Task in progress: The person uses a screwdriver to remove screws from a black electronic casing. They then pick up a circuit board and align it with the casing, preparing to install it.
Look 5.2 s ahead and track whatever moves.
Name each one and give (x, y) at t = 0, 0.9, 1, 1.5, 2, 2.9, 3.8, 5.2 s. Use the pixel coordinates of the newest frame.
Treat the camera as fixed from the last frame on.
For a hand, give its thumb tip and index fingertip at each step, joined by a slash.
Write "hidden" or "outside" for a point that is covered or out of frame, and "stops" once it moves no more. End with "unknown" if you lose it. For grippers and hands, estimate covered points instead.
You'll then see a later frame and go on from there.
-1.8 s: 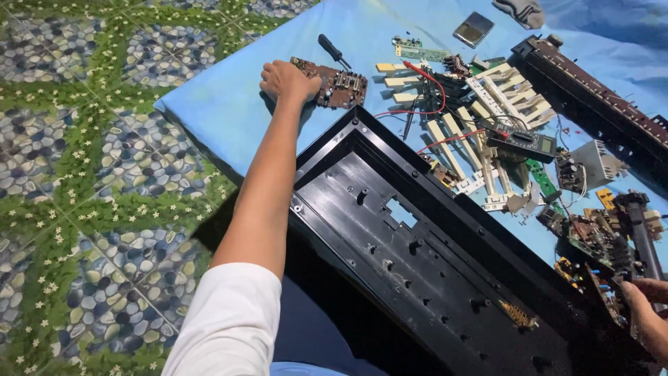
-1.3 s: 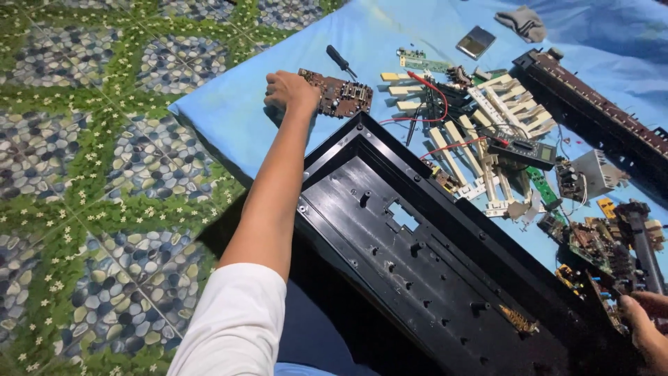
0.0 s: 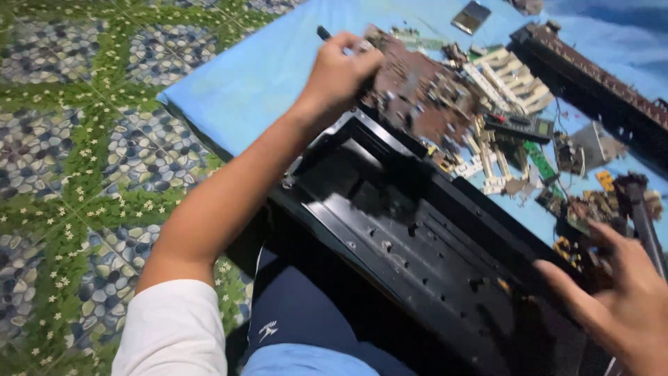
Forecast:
brown circuit board with blue capacitors: (420, 92) (461, 289) (459, 289) (457, 293) (449, 295) (460, 298) (470, 305) (468, 305)
left hand: (373, 59)/(369, 57) (426, 252)/(413, 242) (426, 254)/(412, 242) (421, 246)/(396, 243) (423, 236)/(395, 252) (422, 252)/(432, 237) (445, 263)/(419, 273) (424, 274)/(432, 258)
right hand: (548, 271)/(596, 226) (478, 339)/(500, 286) (476, 344)/(493, 283) (478, 351)/(489, 287) (472, 368)/(482, 293) (492, 350)/(497, 295) (506, 350)/(521, 312) (481, 368)/(508, 322)

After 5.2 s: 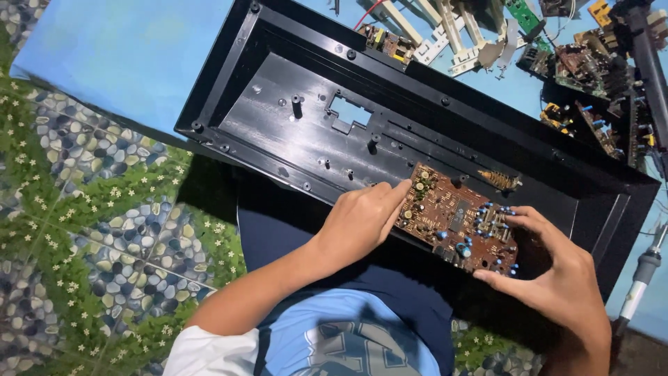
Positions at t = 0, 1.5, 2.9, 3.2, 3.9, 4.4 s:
brown circuit board with blue capacitors: (459, 220) (289, 137) (291, 146) (286, 145) (320, 167) (502, 246)
left hand: (398, 201)/(405, 179) (205, 153)/(188, 127) (224, 162)/(220, 141) (226, 169)/(219, 139) (217, 166)/(212, 136) (401, 223)/(422, 196)
right hand: (482, 279)/(511, 223) (311, 186)/(347, 164) (315, 189)/(344, 147) (301, 190)/(340, 151) (347, 225)/(394, 146) (526, 319)/(596, 276)

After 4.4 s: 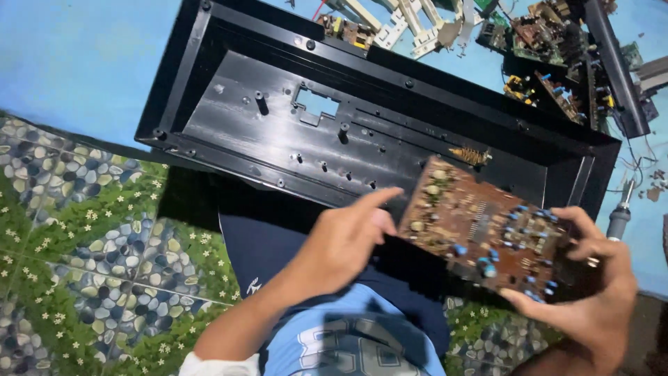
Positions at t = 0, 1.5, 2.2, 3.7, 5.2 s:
brown circuit board with blue capacitors: (483, 227) (507, 228) (504, 233) (478, 228) (441, 208)
left hand: (377, 223)/(396, 191) (427, 233)/(429, 212) (429, 235)/(428, 219) (429, 234)/(431, 215) (372, 216)/(390, 171)
right hand: (513, 297)/(577, 249) (532, 286)/(565, 227) (529, 291)/(559, 230) (459, 273)/(529, 281) (474, 259)/(513, 220)

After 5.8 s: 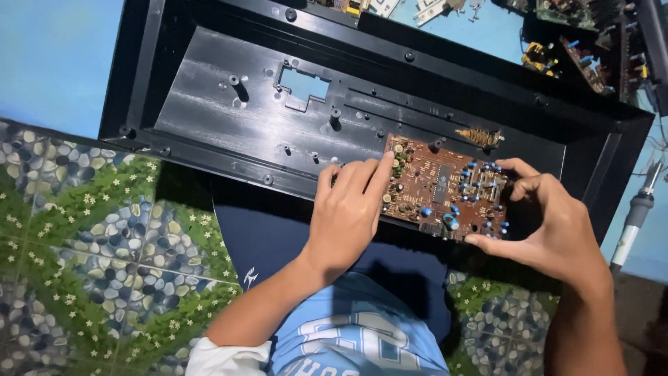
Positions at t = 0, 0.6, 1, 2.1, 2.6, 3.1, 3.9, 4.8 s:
brown circuit board with blue capacitors: (445, 189) (443, 185) (442, 184) (420, 185) (432, 186) (430, 186) stops
left hand: (380, 188)/(387, 152) (377, 187)/(386, 146) (370, 191)/(379, 144) (329, 205)/(349, 171) (338, 200)/(353, 180) (339, 205)/(360, 168) (349, 205)/(367, 172) (359, 196)/(370, 152)
right hand: (479, 241)/(522, 202) (476, 238)/(521, 197) (474, 237)/(524, 199) (452, 237)/(497, 194) (467, 241)/(511, 197) (466, 238)/(508, 197) (460, 238)/(506, 195) (456, 242)/(504, 198)

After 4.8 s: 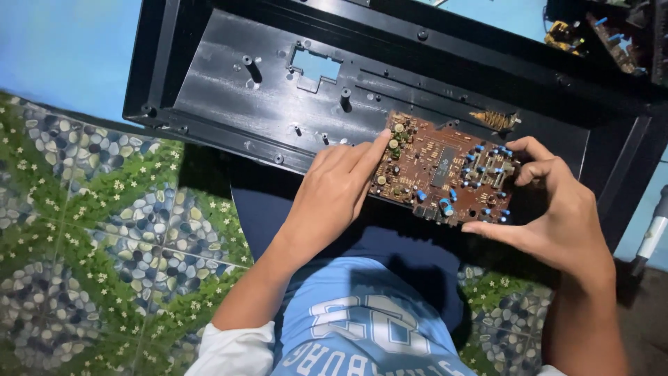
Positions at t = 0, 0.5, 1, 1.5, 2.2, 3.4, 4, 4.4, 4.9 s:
brown circuit board with blue capacitors: (443, 170) (450, 176) (451, 172) (453, 169) (454, 172) (459, 173) (456, 167) (451, 170) (450, 170)
left hand: (372, 176)/(385, 131) (378, 175)/(394, 135) (381, 168)/(393, 129) (382, 164)/(393, 126) (384, 165)/(393, 124) (394, 163)/(396, 120) (389, 160)/(392, 115) (376, 176)/(393, 131) (372, 172)/(390, 125)
right hand: (473, 228)/(527, 182) (484, 233)/(533, 190) (486, 229)/(534, 182) (487, 226)/(540, 178) (630, 233)/(653, 226) (512, 233)/(524, 207) (508, 226)/(523, 201) (506, 229)/(523, 200) (503, 229)/(520, 201)

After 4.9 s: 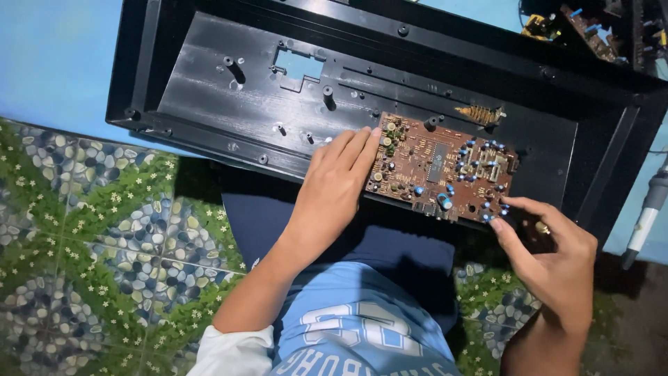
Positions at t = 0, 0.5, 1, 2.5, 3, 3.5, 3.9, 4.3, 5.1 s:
brown circuit board with blue capacitors: (438, 168) (441, 169) (440, 168) (455, 163) (454, 164) (448, 164) (451, 166) (456, 166) (446, 159)
left hand: (362, 174)/(376, 127) (368, 174)/(379, 128) (368, 176)/(380, 126) (394, 162)/(393, 117) (388, 163)/(391, 117) (392, 168)/(379, 122) (397, 175)/(385, 130) (402, 168)/(390, 134) (420, 142)/(418, 106)
right hand: (495, 225)/(510, 197) (496, 225)/(509, 198) (496, 222)/(506, 196) (502, 221)/(515, 197) (501, 224)/(515, 193) (498, 224)/(514, 190) (503, 225)/(518, 192) (503, 230)/(534, 178) (443, 187)/(465, 141)

